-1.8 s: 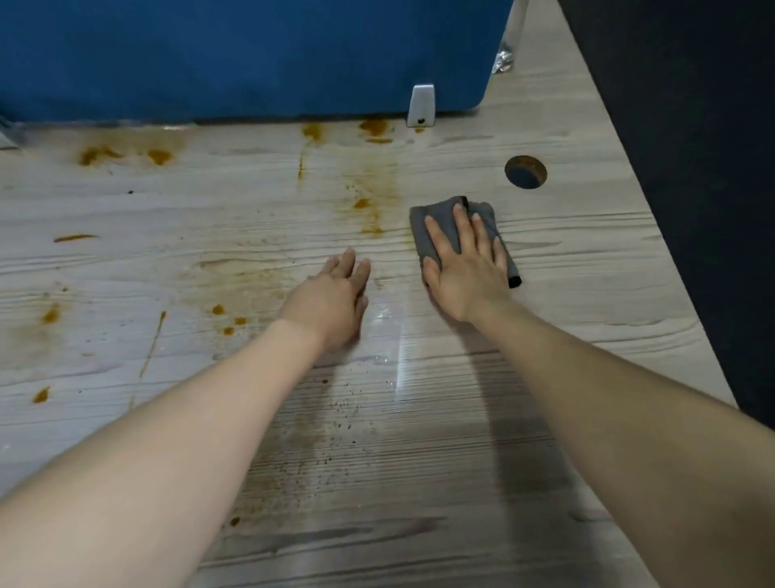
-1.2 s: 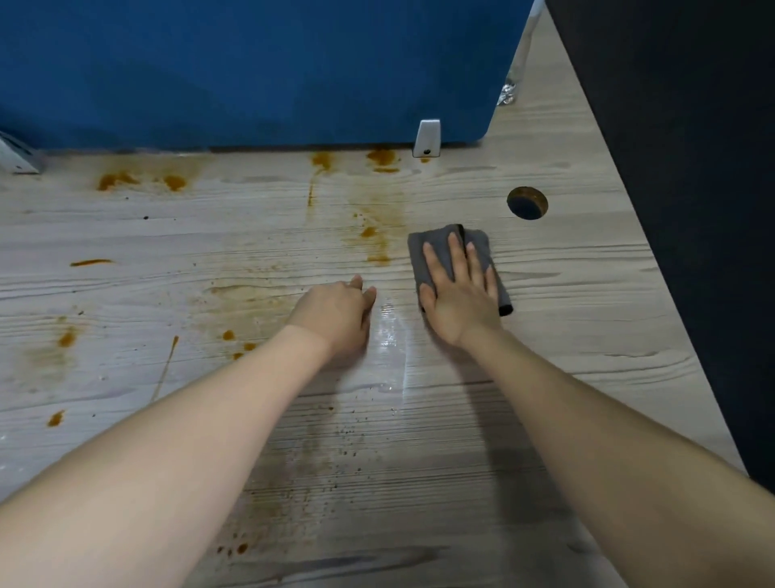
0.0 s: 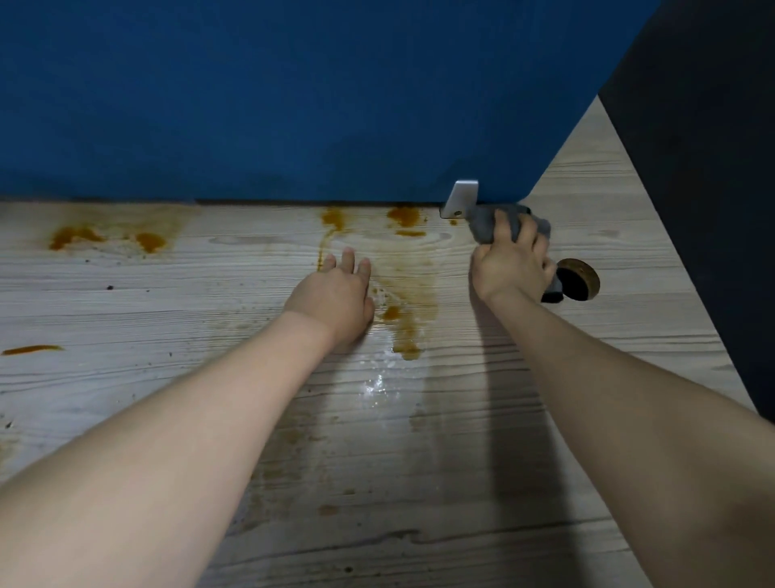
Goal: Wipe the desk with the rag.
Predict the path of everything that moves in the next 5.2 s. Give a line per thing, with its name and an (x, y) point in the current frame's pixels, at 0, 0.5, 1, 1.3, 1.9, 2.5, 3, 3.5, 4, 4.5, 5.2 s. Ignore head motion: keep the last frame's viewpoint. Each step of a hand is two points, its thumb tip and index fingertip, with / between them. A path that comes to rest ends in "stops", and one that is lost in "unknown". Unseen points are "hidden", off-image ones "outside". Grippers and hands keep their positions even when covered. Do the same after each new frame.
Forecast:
gray rag with black trim: (513, 246) (523, 238) (490, 262) (476, 227) (508, 243) (496, 249) (483, 249) (483, 249) (445, 259) (427, 251) (433, 250)
left hand: (370, 287)/(367, 245) (369, 287)/(367, 245) (368, 288)/(368, 245) (368, 288)/(368, 246) (368, 288)/(367, 243) (368, 288)/(368, 245) (367, 288)/(367, 245) (368, 288)/(368, 245) (368, 288)/(368, 245) (369, 286)/(368, 244) (330, 285)/(342, 246)
right hand: (488, 241)/(503, 207) (507, 235)/(520, 210) (483, 242)/(477, 214) (478, 218)/(469, 190) (501, 229)/(502, 209) (479, 242)/(473, 215) (467, 248)/(461, 218) (472, 235)/(464, 211) (424, 251)/(435, 224) (411, 229)/(431, 214) (416, 238)/(422, 209)

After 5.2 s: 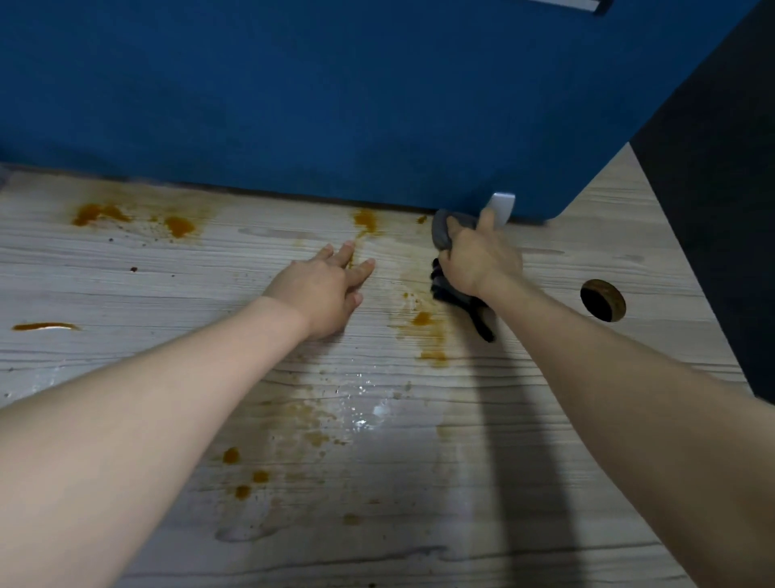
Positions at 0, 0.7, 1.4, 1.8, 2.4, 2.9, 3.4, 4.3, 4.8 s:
gray rag with black trim: (463, 259) (451, 257) (453, 250) (443, 247) (438, 246) (423, 243) (453, 264) (479, 292) (494, 291)
right hand: (448, 247)/(454, 218) (462, 227)/(461, 215) (451, 237)/(441, 225) (434, 230)/(424, 234) (436, 240)/(420, 218) (416, 244)/(398, 213) (437, 276)/(439, 237) (450, 307)/(459, 263) (463, 299)/(471, 257)

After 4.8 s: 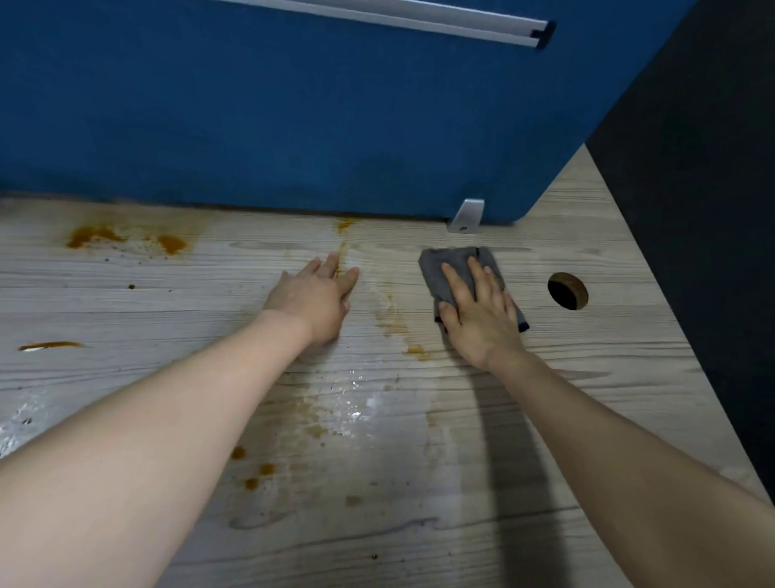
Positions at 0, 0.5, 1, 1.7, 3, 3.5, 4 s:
gray rag with black trim: (470, 289) (432, 323) (402, 317) (403, 266) (405, 254) (362, 254) (356, 252)
left hand: (347, 293)/(355, 260) (319, 332)/(309, 287) (318, 334)/(310, 286) (319, 333)/(312, 284) (273, 279)/(276, 241) stops
right hand: (443, 297)/(448, 259) (402, 345)/(405, 298) (372, 343)/(371, 294) (379, 281)/(381, 244) (393, 239)/(398, 215) (354, 236)/(364, 216) (351, 230)/(352, 226)

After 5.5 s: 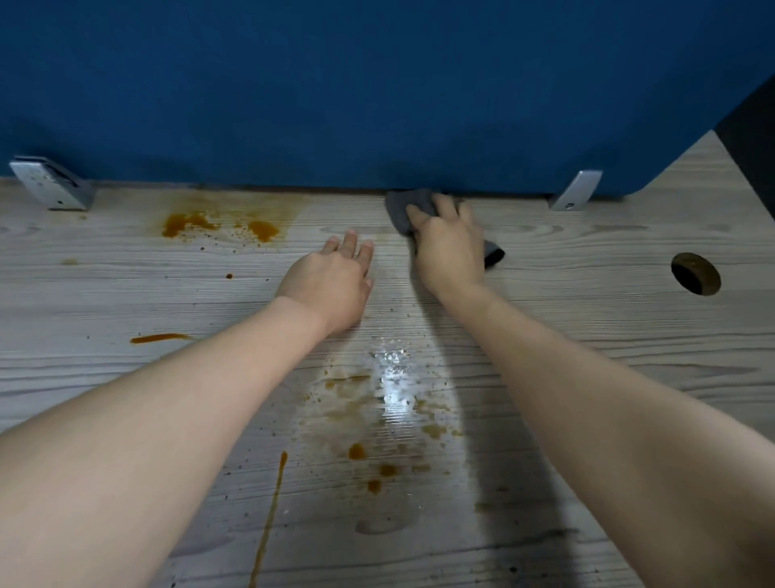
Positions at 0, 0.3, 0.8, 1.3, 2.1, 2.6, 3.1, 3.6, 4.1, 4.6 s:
gray rag with black trim: (436, 227) (526, 228) (552, 236) (458, 239) (527, 228) (520, 242) (490, 254) (427, 288) (419, 260) (422, 251)
left hand: (370, 268)/(368, 227) (367, 268)/(363, 244) (377, 265)/(389, 227) (377, 263)/(389, 223) (368, 270)/(388, 224) (369, 270)/(388, 225) (363, 270)/(372, 238) (447, 267)/(402, 237) (448, 244)/(424, 203) (450, 236)/(433, 198)
right hand: (427, 222)/(415, 195) (521, 219)/(505, 198) (539, 235)/(531, 204) (441, 248)/(430, 213) (513, 231)/(528, 195) (489, 243)/(505, 210) (465, 262)/(469, 223) (496, 276)/(477, 261) (513, 280)/(509, 264) (514, 281)/(510, 262)

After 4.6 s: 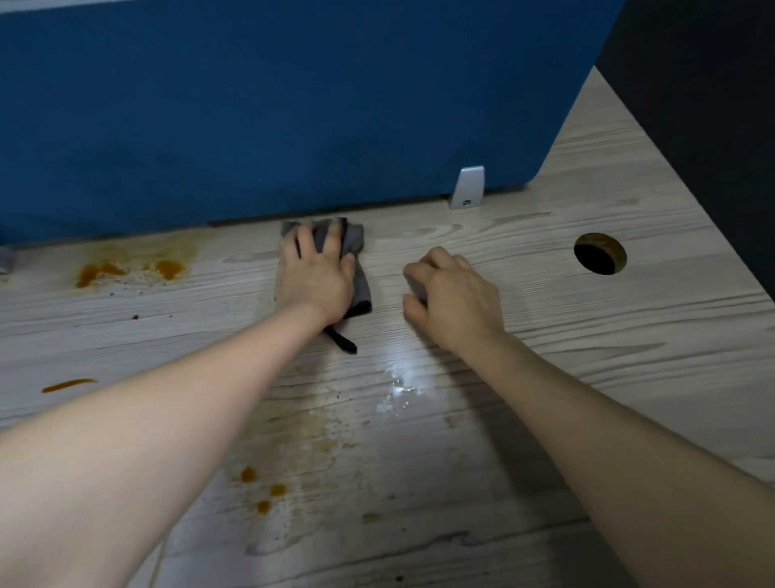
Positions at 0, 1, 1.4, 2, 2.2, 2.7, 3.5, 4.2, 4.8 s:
gray rag with black trim: (326, 267) (374, 279) (419, 258) (448, 265) (464, 315) (436, 414) (384, 392) (452, 451) (469, 485)
left hand: (348, 249)/(332, 215) (398, 262)/(383, 223) (443, 242)/(434, 207) (476, 252)/(469, 215) (496, 305)/(490, 259) (465, 398)/(457, 339) (414, 375)/(386, 325) (492, 436)/(469, 371) (508, 479)/(491, 408)
right hand: (405, 286)/(407, 267) (503, 295)/(497, 278) (525, 287)/(526, 273) (522, 289)/(520, 265) (543, 308)/(535, 281) (520, 411)/(518, 388) (529, 410)/(520, 391) (540, 413)/(529, 388) (547, 432)/(534, 408)

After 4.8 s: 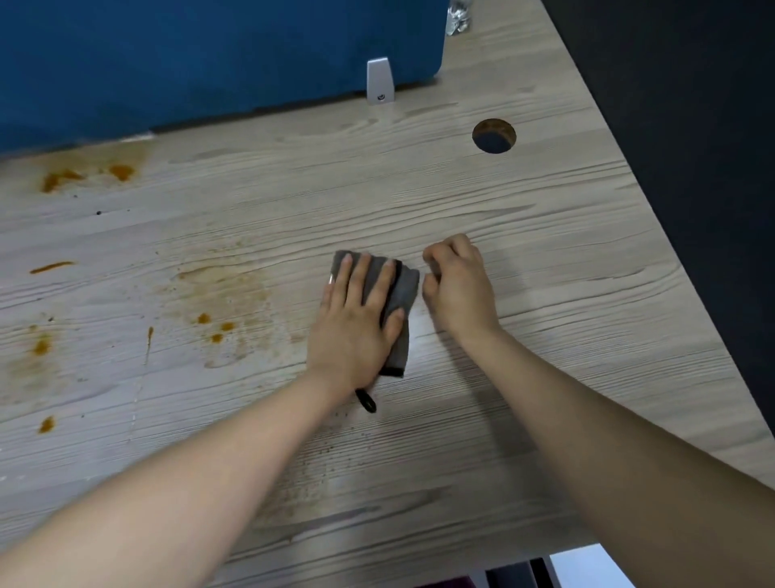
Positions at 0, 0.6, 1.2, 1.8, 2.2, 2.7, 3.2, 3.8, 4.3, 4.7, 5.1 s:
gray rag with black trim: (371, 312) (360, 294) (367, 317) (360, 336) (369, 368) (377, 376) (358, 314) (463, 441) (337, 455) (370, 460) (374, 496)
left hand: (399, 305)/(387, 256) (383, 292)/(375, 241) (393, 310)/(383, 263) (385, 333)/(376, 284) (394, 370)/(393, 315) (400, 380)/(400, 323) (383, 308)/(373, 261) (489, 444)/(485, 387) (363, 447)/(336, 399) (399, 456)/(375, 402) (398, 502)/(379, 433)
right hand: (436, 276)/(428, 261) (436, 276)/(430, 262) (442, 349)/(448, 313) (463, 398)/(477, 364) (463, 398)/(478, 364) (467, 398)/(481, 363) (467, 400)/(478, 365) (554, 440)/(555, 407) (492, 449)/(497, 418) stops

